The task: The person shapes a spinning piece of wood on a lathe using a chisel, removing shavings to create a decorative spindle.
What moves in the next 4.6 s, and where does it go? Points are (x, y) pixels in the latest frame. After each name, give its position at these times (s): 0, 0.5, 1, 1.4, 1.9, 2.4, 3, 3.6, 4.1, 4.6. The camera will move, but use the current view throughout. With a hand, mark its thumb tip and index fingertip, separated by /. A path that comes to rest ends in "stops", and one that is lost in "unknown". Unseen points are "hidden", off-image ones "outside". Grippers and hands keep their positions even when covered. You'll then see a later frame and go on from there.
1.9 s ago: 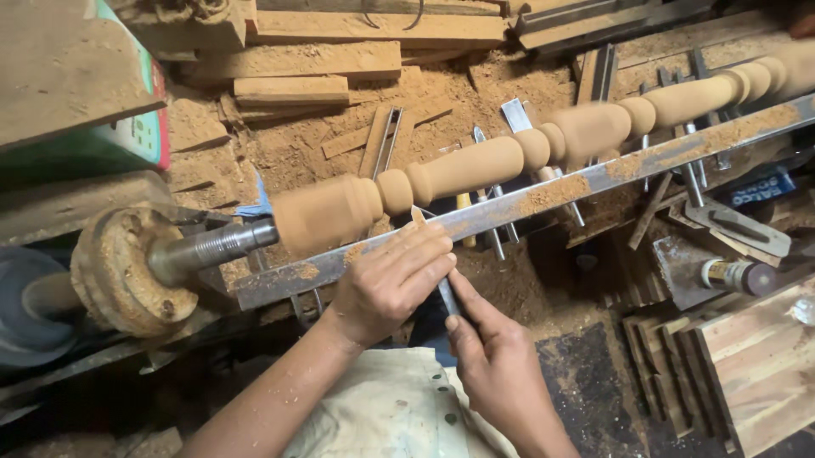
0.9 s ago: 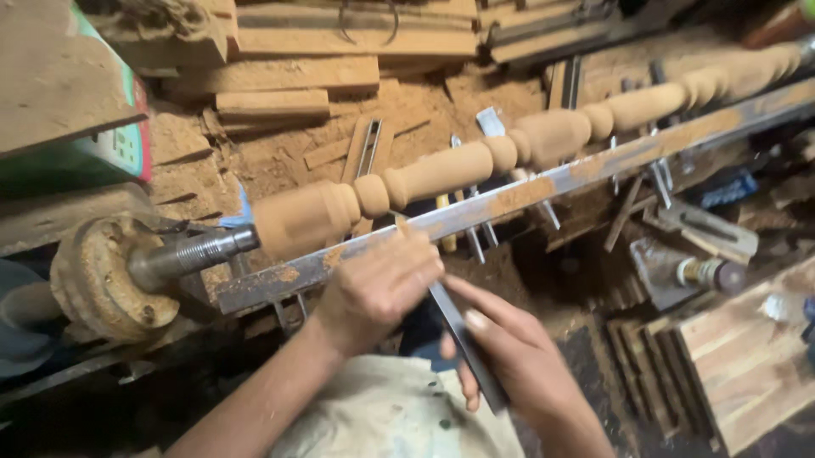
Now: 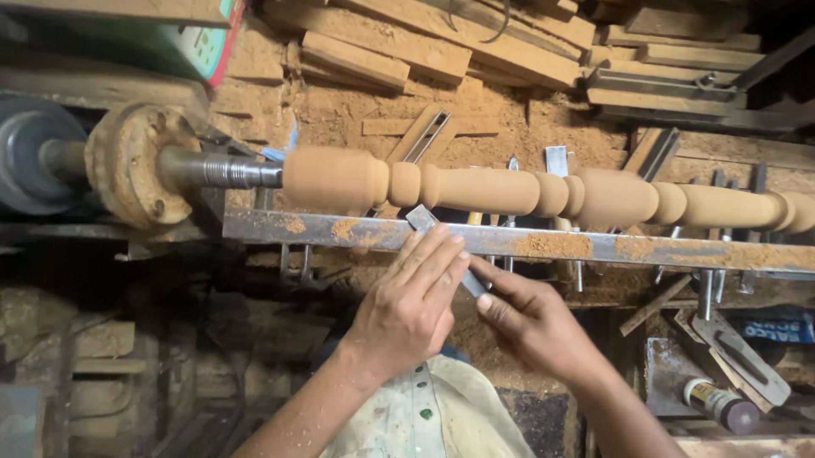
flat steel turning chisel: (472, 284) (463, 283) (452, 306) (442, 309) (403, 302) (402, 305) (402, 310) (425, 313) (434, 320) (447, 323)
left hand: (440, 301)/(457, 254) (446, 287)/(452, 253) (455, 306)/(459, 274) (459, 315)/(461, 278) (465, 334)/(445, 301) (462, 350)/(432, 309) (463, 356)/(441, 315) (456, 340)/(458, 296) (457, 331)/(462, 287) (468, 339)/(469, 283)
right hand: (478, 302)/(464, 263) (471, 296)/(456, 258) (455, 324)/(456, 280) (443, 325)/(457, 284) (392, 313)/(387, 308) (374, 306)/(396, 291) (388, 326)/(397, 304) (417, 330)/(439, 291) (432, 337)/(446, 297) (444, 349)/(457, 306)

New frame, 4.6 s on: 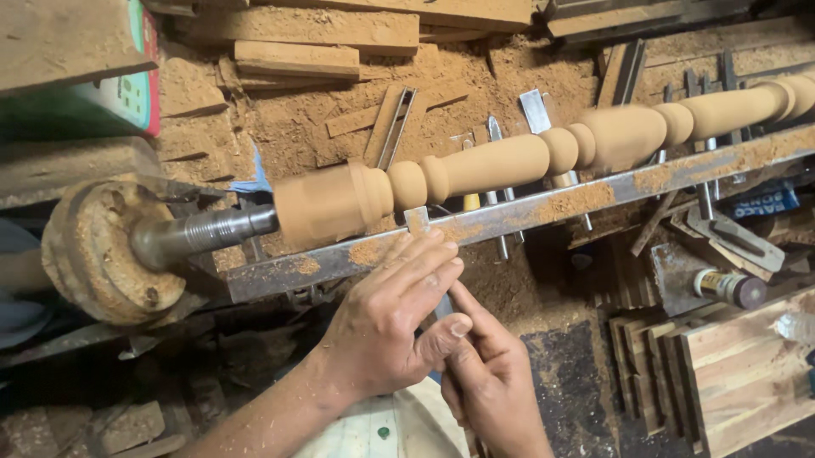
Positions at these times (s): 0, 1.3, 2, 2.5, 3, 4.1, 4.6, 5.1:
flat steel turning chisel: (443, 308) (486, 286) (445, 321) (423, 321) (390, 326) (557, 397) (533, 275) (521, 283)
left hand: (469, 324)/(453, 262) (496, 311)/(465, 259) (457, 342)/(449, 285) (447, 340)/(447, 284) (451, 343)/(440, 291) (508, 370)/(535, 349) (512, 288)/(533, 256) (524, 259)/(536, 240)
right hand: (448, 333)/(449, 283) (501, 302)/(473, 261) (454, 345)/(453, 297) (427, 339)/(436, 291) (359, 331)/(376, 317) (577, 395)/(548, 339) (532, 296)/(535, 256) (522, 317)/(520, 271)

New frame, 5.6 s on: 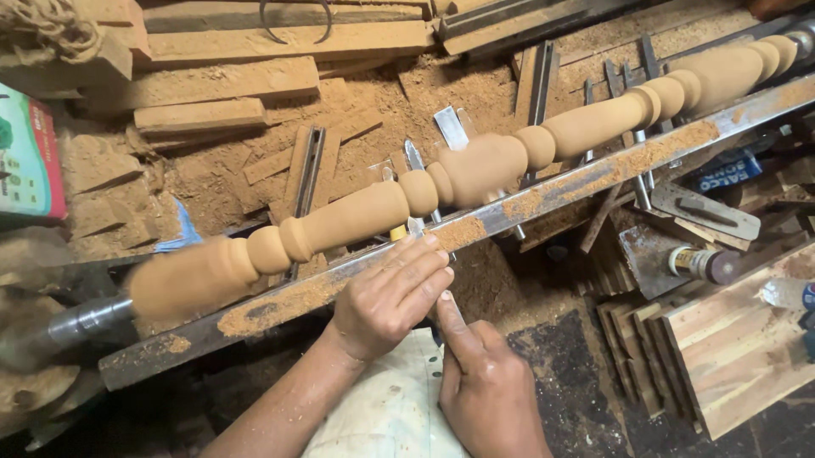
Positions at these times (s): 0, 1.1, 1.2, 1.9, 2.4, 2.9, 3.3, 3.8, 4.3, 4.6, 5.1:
left hand: (435, 288)/(443, 270) (438, 292)/(446, 275) (439, 289)/(444, 276) (435, 295)/(441, 280) (430, 284)/(440, 266) (421, 287)/(431, 269) (417, 290)/(427, 272) (419, 295)/(427, 280) (437, 293)/(447, 280) (431, 290)/(440, 274) (434, 301)/(440, 283)
right hand: (453, 348)/(441, 297) (448, 347)/(442, 299) (449, 352)/(442, 303) (452, 357)/(443, 311) (426, 298)/(438, 243) (440, 335)/(431, 289) (438, 348)/(424, 290) (441, 356)/(426, 300) (446, 346)/(442, 301) (444, 342)/(437, 297) (446, 359)/(437, 306)

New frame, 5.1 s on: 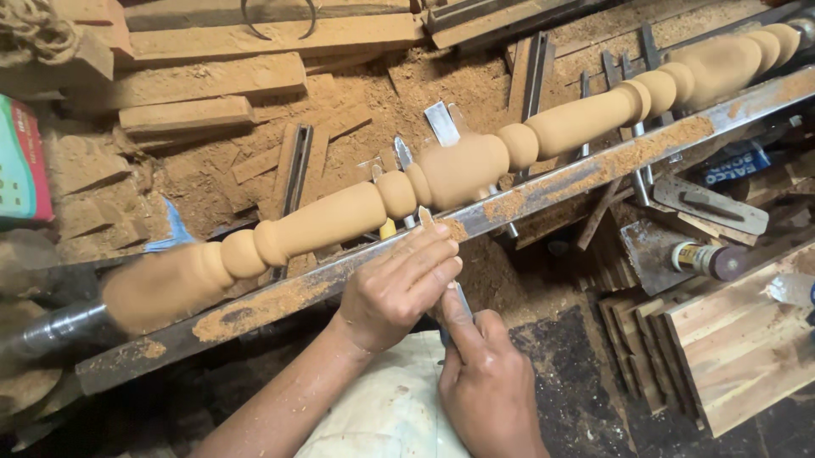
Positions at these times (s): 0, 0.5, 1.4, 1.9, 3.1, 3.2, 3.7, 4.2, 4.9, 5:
flat steel turning chisel: (458, 296) (460, 301) (460, 286) (455, 293) (453, 280) (438, 293) stops
left hand: (443, 281)/(450, 262) (450, 284)/(452, 263) (435, 269)/(442, 250) (436, 275)/(442, 260) (443, 257)/(449, 249) (428, 271)/(434, 257) (418, 273)/(424, 256) stops
right hand: (456, 343)/(446, 287) (460, 349)/(444, 286) (465, 330)/(444, 274) (461, 343)/(441, 280) (457, 320)/(448, 274) (446, 328)/(434, 284) (439, 327)/(426, 280) (442, 335)/(425, 288) (441, 334)/(426, 282) (440, 333)/(426, 279)

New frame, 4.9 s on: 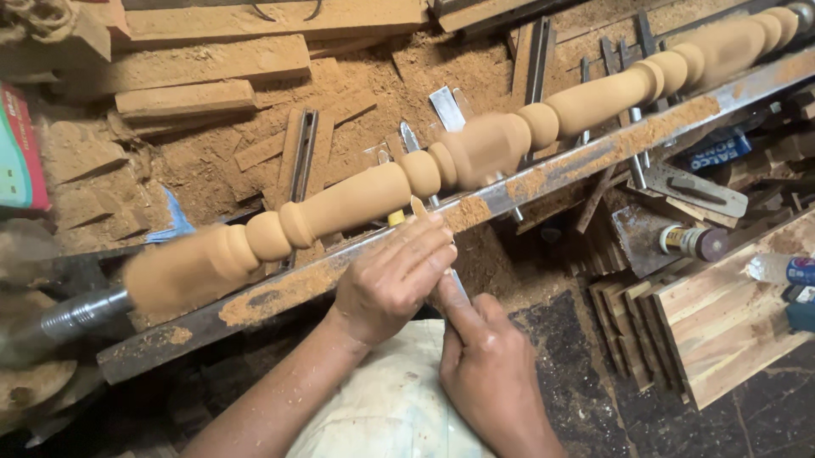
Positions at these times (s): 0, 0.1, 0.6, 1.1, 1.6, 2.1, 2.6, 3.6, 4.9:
flat steel turning chisel: (455, 282) (452, 282) (477, 329) (456, 274) (402, 272) (428, 280) (403, 274) (493, 262) (473, 267)
left hand: (438, 269)/(446, 245) (437, 267)/(445, 249) (446, 281)/(459, 271) (447, 323)/(456, 295) (441, 281)/(451, 254) (461, 284)/(464, 260) (454, 284)/(451, 262) (470, 285)/(472, 247) (464, 266)/(455, 236)
right hand: (455, 326)/(440, 273) (454, 325)/(440, 271) (497, 344)/(475, 297) (457, 298)/(453, 275) (389, 292)/(384, 282) (442, 296)/(419, 280) (369, 306)/(371, 301) (518, 278)/(495, 244) (493, 284)/(471, 250)

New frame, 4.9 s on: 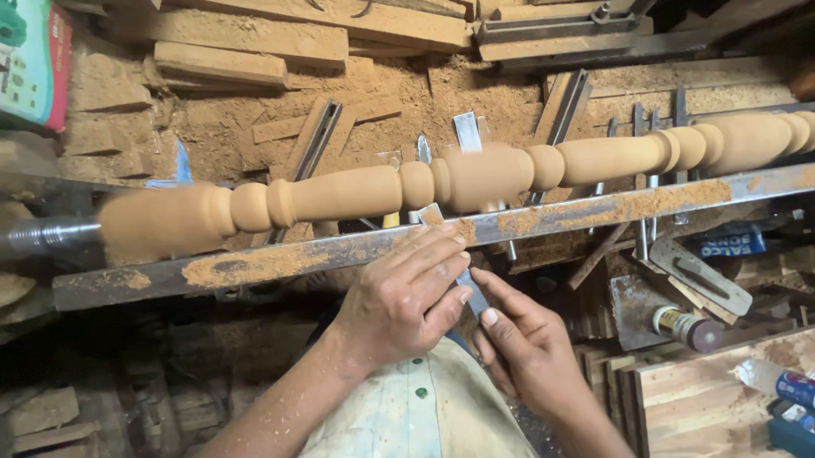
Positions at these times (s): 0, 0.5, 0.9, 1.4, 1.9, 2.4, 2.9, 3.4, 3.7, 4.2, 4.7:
flat steel turning chisel: (471, 293) (440, 303) (408, 302) (385, 293) (406, 305) (426, 306) (453, 300) (482, 279) (489, 265) (464, 279) (471, 261)
left hand: (463, 289)/(461, 256) (445, 302)/(447, 270) (435, 307)/(439, 273) (436, 315)/(424, 279) (437, 318)/(440, 272) (442, 324)/(445, 273) (459, 318)/(453, 268) (481, 305)/(460, 258) (487, 296)/(463, 249) (439, 298)/(444, 260) (447, 287)/(444, 245)
right hand: (487, 316)/(473, 276) (443, 336)/(450, 292) (406, 328)/(424, 287) (343, 331)/(390, 292) (400, 326)/(424, 287) (429, 337)/(440, 300) (460, 332)/(458, 292) (499, 301)/(477, 263) (511, 282)/(481, 251) (486, 293)/(457, 265) (491, 270)/(459, 242)

